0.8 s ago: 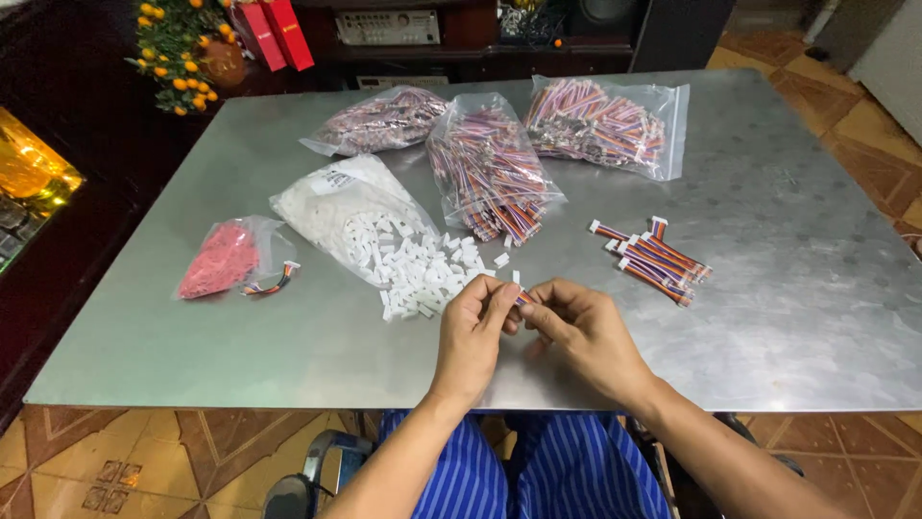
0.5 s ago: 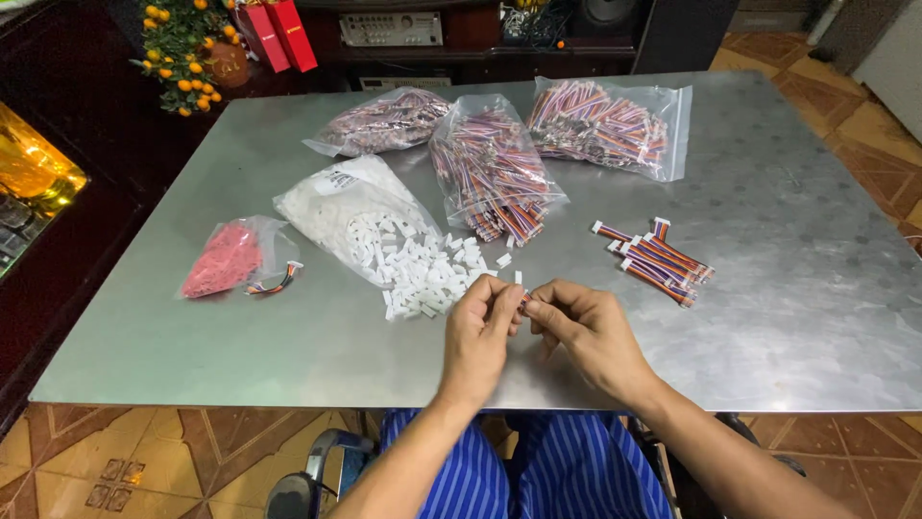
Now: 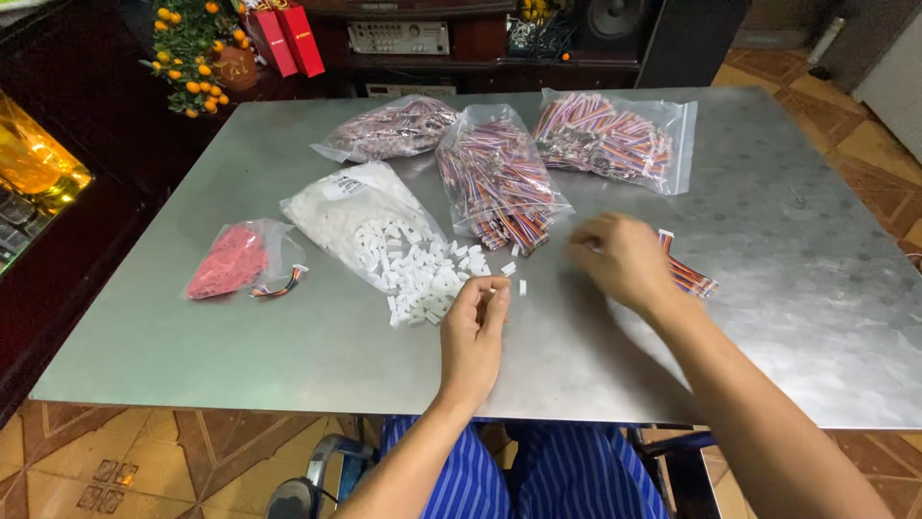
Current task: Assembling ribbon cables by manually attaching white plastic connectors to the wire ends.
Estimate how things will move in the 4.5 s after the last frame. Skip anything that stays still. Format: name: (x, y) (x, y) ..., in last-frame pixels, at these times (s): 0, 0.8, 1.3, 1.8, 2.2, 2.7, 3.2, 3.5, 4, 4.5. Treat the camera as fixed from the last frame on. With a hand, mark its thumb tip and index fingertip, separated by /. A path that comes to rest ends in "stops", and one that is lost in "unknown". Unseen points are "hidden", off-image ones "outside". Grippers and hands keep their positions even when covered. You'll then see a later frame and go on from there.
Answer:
multicolored ribbon cable: (594, 247) (641, 284) stops
multicolored ribbon cable: hidden (546, 278) (555, 308) (544, 348) (535, 316) (573, 286) (554, 303) (541, 308) stops
small white plastic connector: (523, 287) (523, 287) (523, 287) (523, 287) (523, 287) (523, 282) (515, 300) (520, 298) (523, 305) (529, 309)
left hand: (502, 292)/(508, 288) (536, 316)/(529, 313) (550, 339)/(550, 339) (541, 309)/(538, 313) (531, 303)/(530, 312) (533, 292)/(517, 283) (511, 298)/(517, 290) (516, 297)/(520, 285) (518, 302)/(524, 292) (523, 313)/(527, 297)
right hand: (573, 251)/(572, 244) (533, 296)/(536, 302) (545, 299)/(551, 304) (516, 340)/(525, 345) (531, 317)/(531, 329) (566, 287)/(565, 289) (551, 303)/(547, 310) (536, 310)/(537, 319) (537, 313)/(539, 325) (540, 316)/(541, 331)

